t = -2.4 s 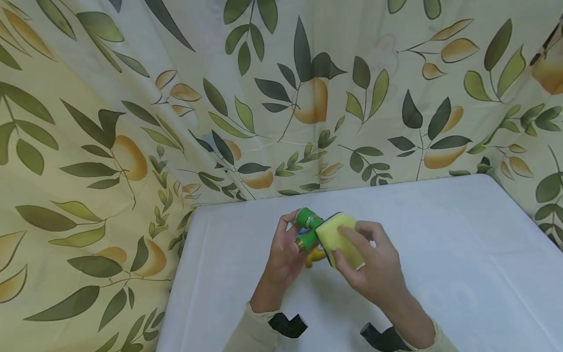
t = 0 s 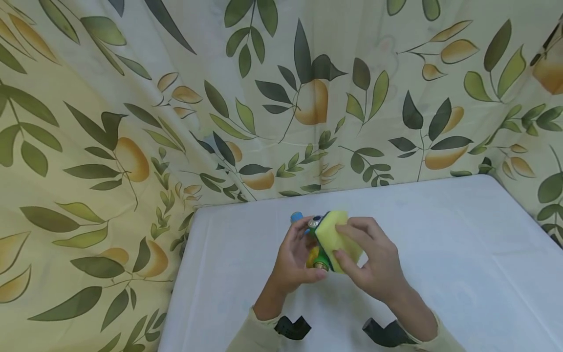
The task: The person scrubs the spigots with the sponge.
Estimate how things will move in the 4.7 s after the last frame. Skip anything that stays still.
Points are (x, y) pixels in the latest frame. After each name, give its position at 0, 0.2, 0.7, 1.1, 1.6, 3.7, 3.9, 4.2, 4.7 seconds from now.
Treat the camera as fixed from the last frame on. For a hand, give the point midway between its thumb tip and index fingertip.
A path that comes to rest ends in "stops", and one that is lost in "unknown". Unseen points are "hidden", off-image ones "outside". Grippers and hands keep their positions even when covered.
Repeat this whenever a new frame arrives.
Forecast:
green spigot: (320, 252) (321, 247) (322, 250) (325, 250) (321, 249) (317, 237) (318, 240) (324, 241) (320, 245)
yellow sponge with dark green scouring side: (337, 239) (345, 231) (345, 237) (345, 230) (347, 231) (353, 228) (343, 234) (343, 224) (334, 225)
left hand: (329, 239) (334, 245) (342, 252) (345, 255) (342, 252) (328, 239) (332, 242) (341, 251) (344, 255)
right hand: (348, 235) (352, 234) (353, 234) (354, 234) (352, 238) (355, 231) (354, 231) (351, 223) (342, 221)

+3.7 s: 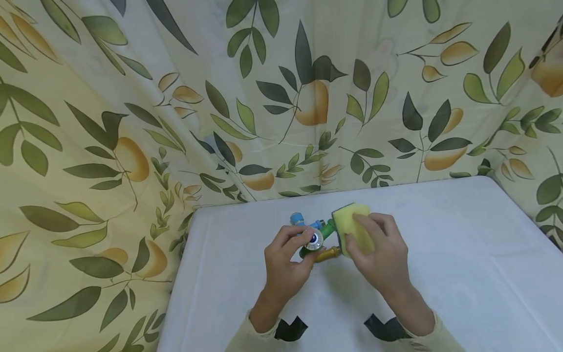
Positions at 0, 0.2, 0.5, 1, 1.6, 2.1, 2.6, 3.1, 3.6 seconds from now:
green spigot: (318, 238) (318, 241) (324, 241) (320, 245) (320, 238) (308, 231) (311, 235) (299, 209) (293, 200)
yellow sponge with dark green scouring side: (354, 229) (343, 235) (344, 225) (334, 226) (341, 216) (351, 216) (353, 224) (361, 229) (376, 241)
left hand: (328, 239) (332, 242) (341, 252) (344, 255) (344, 256) (313, 222) (314, 221) (302, 197) (299, 190)
right hand: (355, 232) (355, 232) (352, 223) (342, 221) (345, 218) (356, 217) (363, 221) (371, 224) (383, 233)

